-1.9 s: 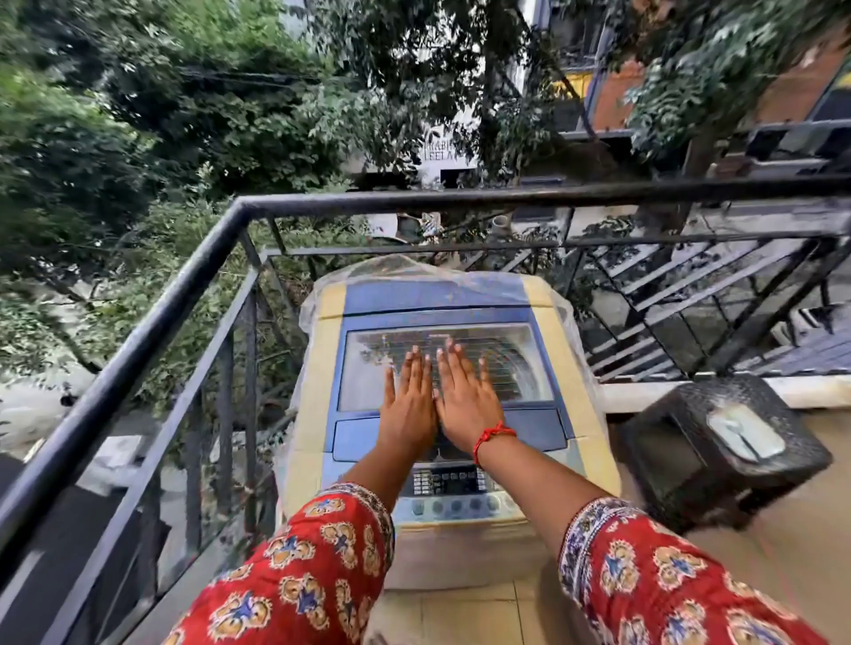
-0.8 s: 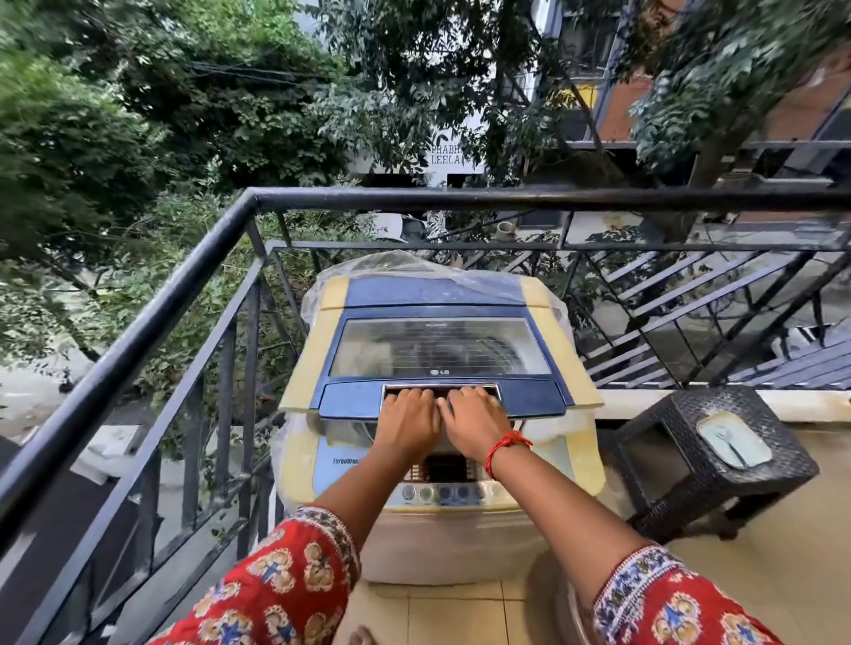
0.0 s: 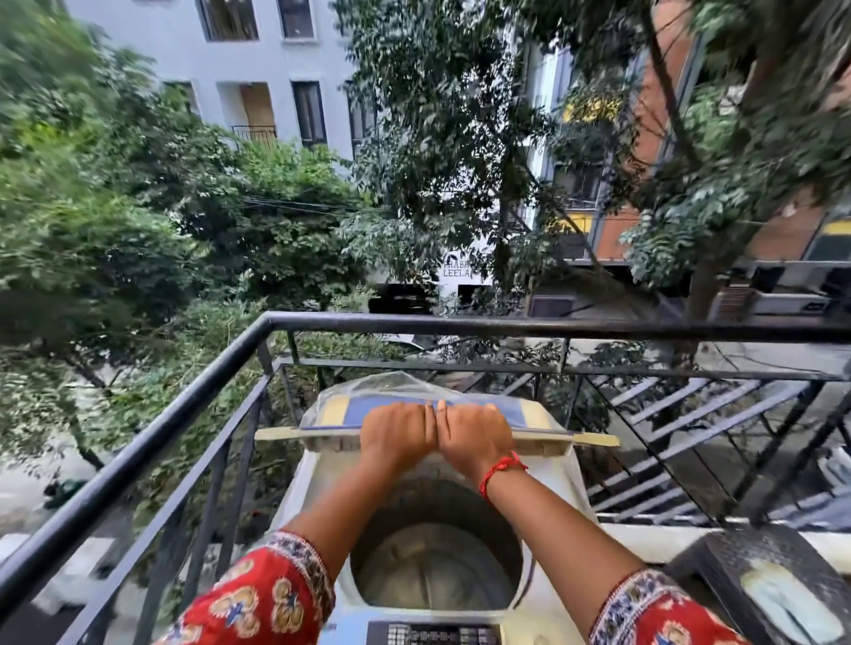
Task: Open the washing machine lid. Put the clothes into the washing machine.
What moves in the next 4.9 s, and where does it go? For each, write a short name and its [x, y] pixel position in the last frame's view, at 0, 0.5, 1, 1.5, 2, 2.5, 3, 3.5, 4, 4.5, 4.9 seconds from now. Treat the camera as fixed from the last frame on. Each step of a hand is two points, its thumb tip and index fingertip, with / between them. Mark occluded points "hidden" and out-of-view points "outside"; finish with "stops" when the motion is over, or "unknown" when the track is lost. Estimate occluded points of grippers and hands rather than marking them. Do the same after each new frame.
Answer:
blue and cream washing machine lid: [436, 434] [438, 406] [436, 378] [438, 371] [440, 370] [435, 374] [427, 382] stops
left hand: [432, 407]/[416, 423] [431, 339]/[418, 363] [433, 286]/[432, 291] [430, 274]/[429, 291] [427, 267]/[428, 282] [425, 276]/[429, 261] [439, 292]/[441, 272] [555, 337]/[566, 316] [774, 502]/[799, 459] outside outside
right hand: [443, 406]/[457, 433] [438, 345]/[446, 365] [436, 293]/[443, 313] [435, 277]/[445, 304] [438, 275]/[444, 292] [430, 292]/[435, 283] [456, 312]/[467, 288] [558, 356]/[576, 325] [772, 540]/[813, 495] outside outside

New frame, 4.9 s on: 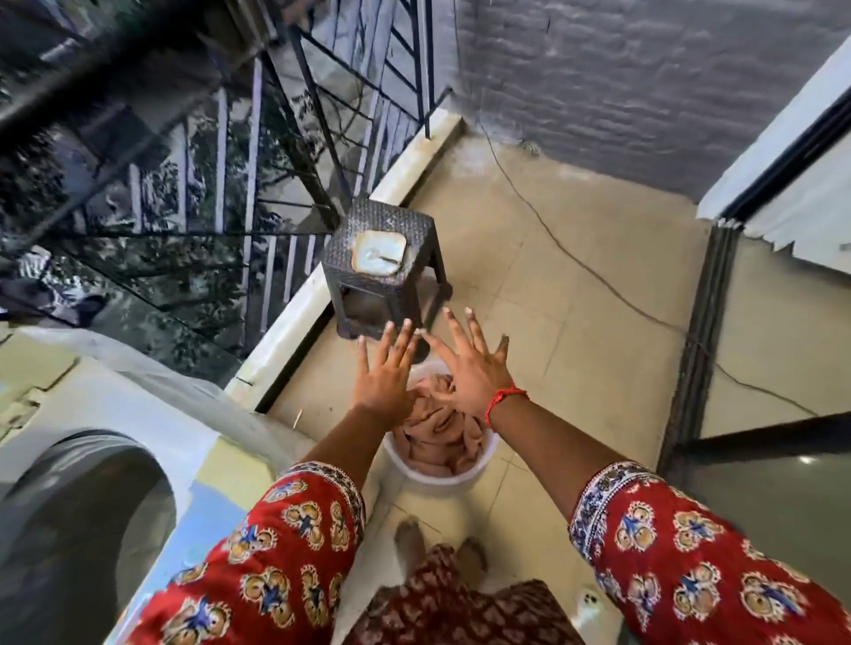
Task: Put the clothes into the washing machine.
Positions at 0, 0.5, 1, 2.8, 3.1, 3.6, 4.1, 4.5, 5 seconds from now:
orange-brown cloth: [436, 428] [436, 428] [439, 420] [441, 357] [436, 319] [105, 285] outside outside outside
left hand: [427, 380]/[411, 327] [441, 423]/[430, 373] [436, 443]/[431, 394] [436, 355]/[441, 327] [423, 307]/[425, 263] [20, 246]/[0, 180] outside outside outside
right hand: [426, 390]/[426, 331] [439, 429]/[445, 376] [434, 444]/[441, 391] [450, 351]/[444, 319] [448, 304]/[434, 266] [54, 220]/outside outside outside outside

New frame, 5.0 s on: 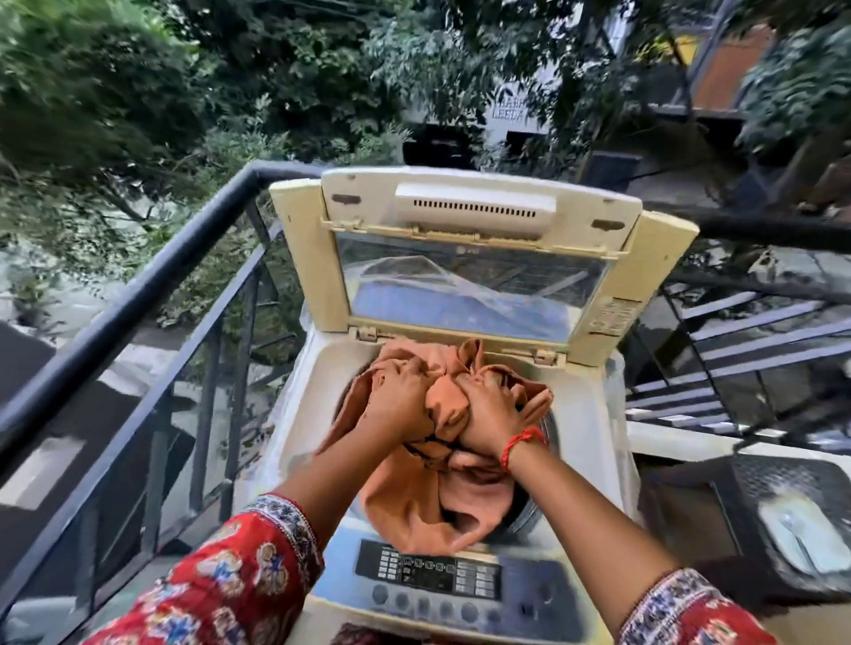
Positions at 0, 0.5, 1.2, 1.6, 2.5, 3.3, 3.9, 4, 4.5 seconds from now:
orange-brown cloth: [439, 439] [433, 442] [449, 466] [476, 491] stops
left hand: [431, 418]/[433, 386] [428, 455]/[431, 408] [438, 451]/[445, 414] [456, 438]/[472, 384] outside outside outside outside outside
right hand: [442, 422]/[448, 382] [450, 444]/[447, 411] [460, 471]/[462, 417] [486, 448]/[506, 391] outside outside outside outside outside

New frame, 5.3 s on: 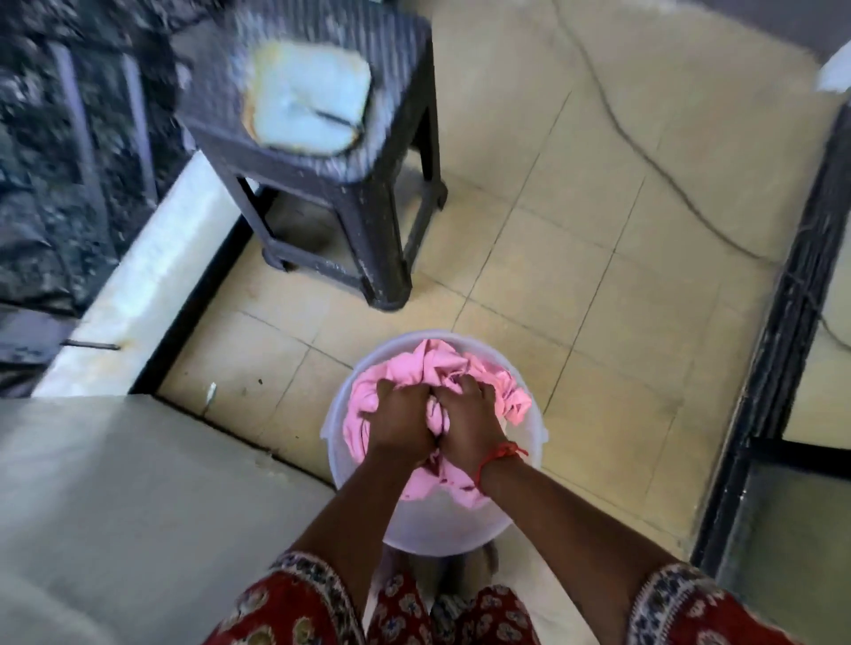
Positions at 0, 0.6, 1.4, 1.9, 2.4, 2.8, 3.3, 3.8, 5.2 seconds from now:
pink garment: [432, 415] [455, 575] hidden hidden hidden hidden outside outside outside

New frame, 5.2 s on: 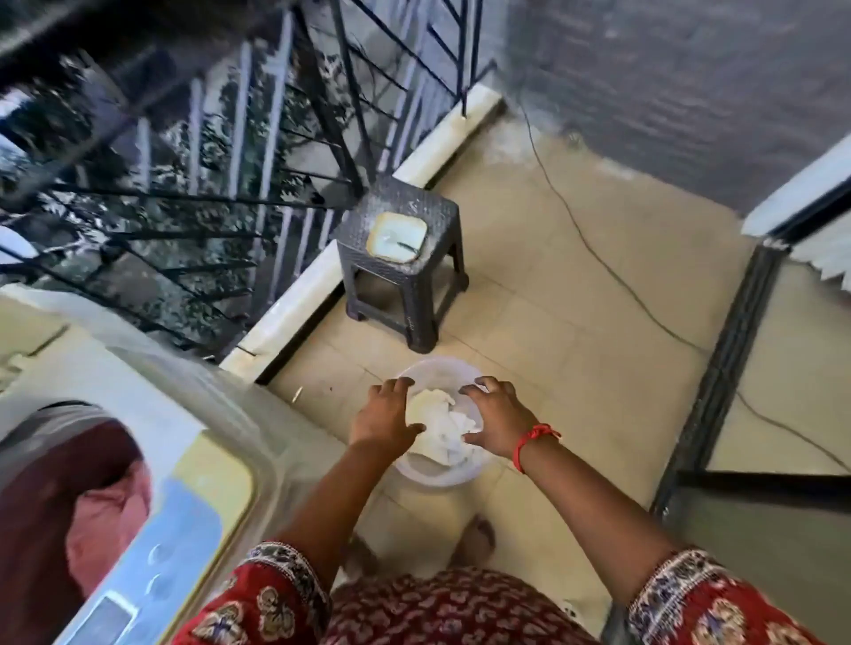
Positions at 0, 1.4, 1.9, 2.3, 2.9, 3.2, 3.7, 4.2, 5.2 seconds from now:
white garment: [439, 426] [439, 423] [438, 429] [447, 407] [428, 297] [320, 281] outside outside [26, 565]
left hand: [425, 426]/[410, 382] [429, 449]/[436, 404] [426, 430]/[431, 414] [435, 406]/[437, 391] [423, 327]/[409, 273] [323, 310]/[285, 252] outside outside [18, 593]/outside
right hand: [458, 440]/[459, 389] [429, 451]/[441, 408] [434, 436]/[438, 415] [448, 418]/[445, 391] [442, 323]/[416, 274] [346, 300]/[291, 243] outside outside [31, 540]/outside

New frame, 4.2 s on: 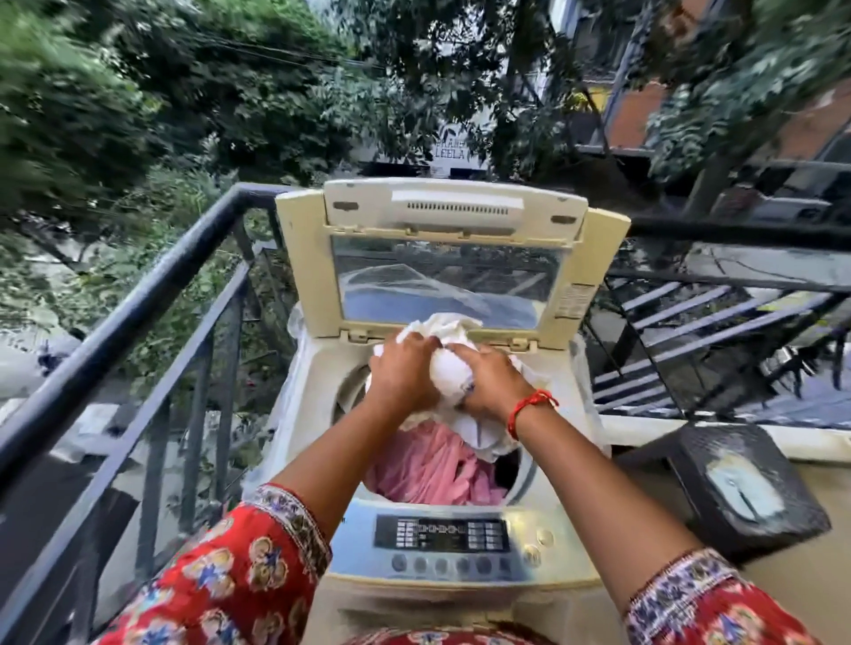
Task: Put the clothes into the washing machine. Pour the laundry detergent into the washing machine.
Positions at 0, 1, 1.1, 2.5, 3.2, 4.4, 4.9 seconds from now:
white garment: [449, 375] [454, 442] [457, 454] [453, 440] [453, 440] hidden hidden
left hand: [445, 395]/[439, 350] [436, 450]/[426, 407] [429, 439]/[422, 413] [441, 357]/[445, 365] [418, 368]/[437, 386] [757, 456]/[734, 464] [725, 473]/[707, 467]
right hand: [458, 398]/[445, 346] [472, 436]/[459, 407] [483, 426]/[470, 419] [452, 362]/[448, 354] [465, 394]/[453, 393] [782, 507]/[782, 502] [759, 524]/[758, 524]

